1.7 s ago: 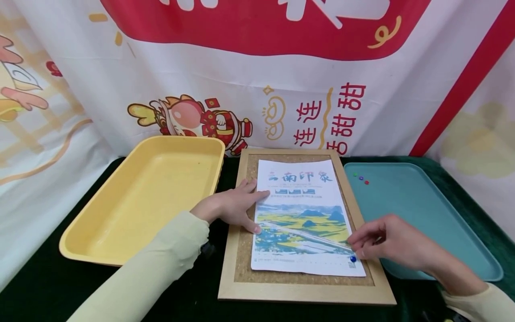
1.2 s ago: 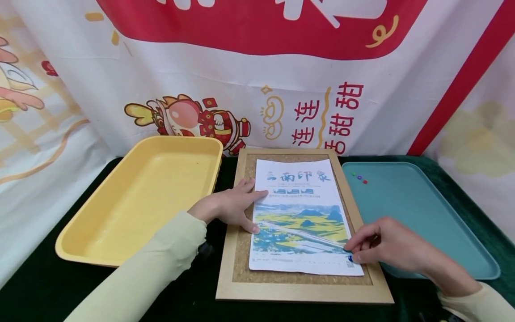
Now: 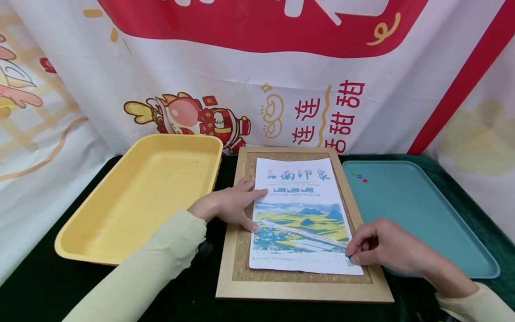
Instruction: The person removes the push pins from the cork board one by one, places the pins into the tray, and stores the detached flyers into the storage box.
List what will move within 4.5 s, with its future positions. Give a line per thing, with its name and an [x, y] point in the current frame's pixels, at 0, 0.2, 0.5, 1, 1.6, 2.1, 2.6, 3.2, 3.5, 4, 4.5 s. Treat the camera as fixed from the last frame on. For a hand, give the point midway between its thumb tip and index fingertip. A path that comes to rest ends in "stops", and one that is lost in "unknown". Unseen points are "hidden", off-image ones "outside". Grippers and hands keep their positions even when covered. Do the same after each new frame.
right hand: [345, 257] [345, 257] [346, 255] [346, 256] [349, 257] [351, 250] [350, 225] [358, 182] [363, 173] [372, 171] [369, 175]

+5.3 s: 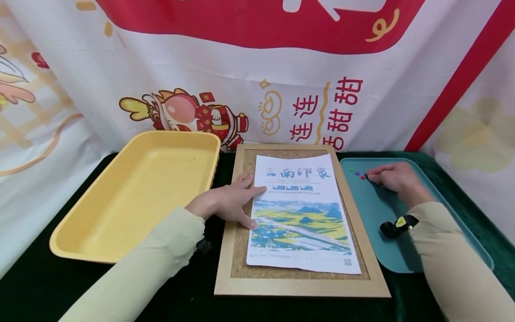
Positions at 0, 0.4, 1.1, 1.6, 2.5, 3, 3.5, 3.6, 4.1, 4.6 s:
white flyer with landscape picture: [299, 211] [299, 211] [299, 211] [299, 211] [296, 188] [291, 181] [267, 175] [252, 171] [194, 174] [157, 178]
right hand: [366, 173] [363, 166] [327, 164] [326, 168] [333, 161] [331, 153] [311, 139] [298, 137] [241, 138] [213, 142]

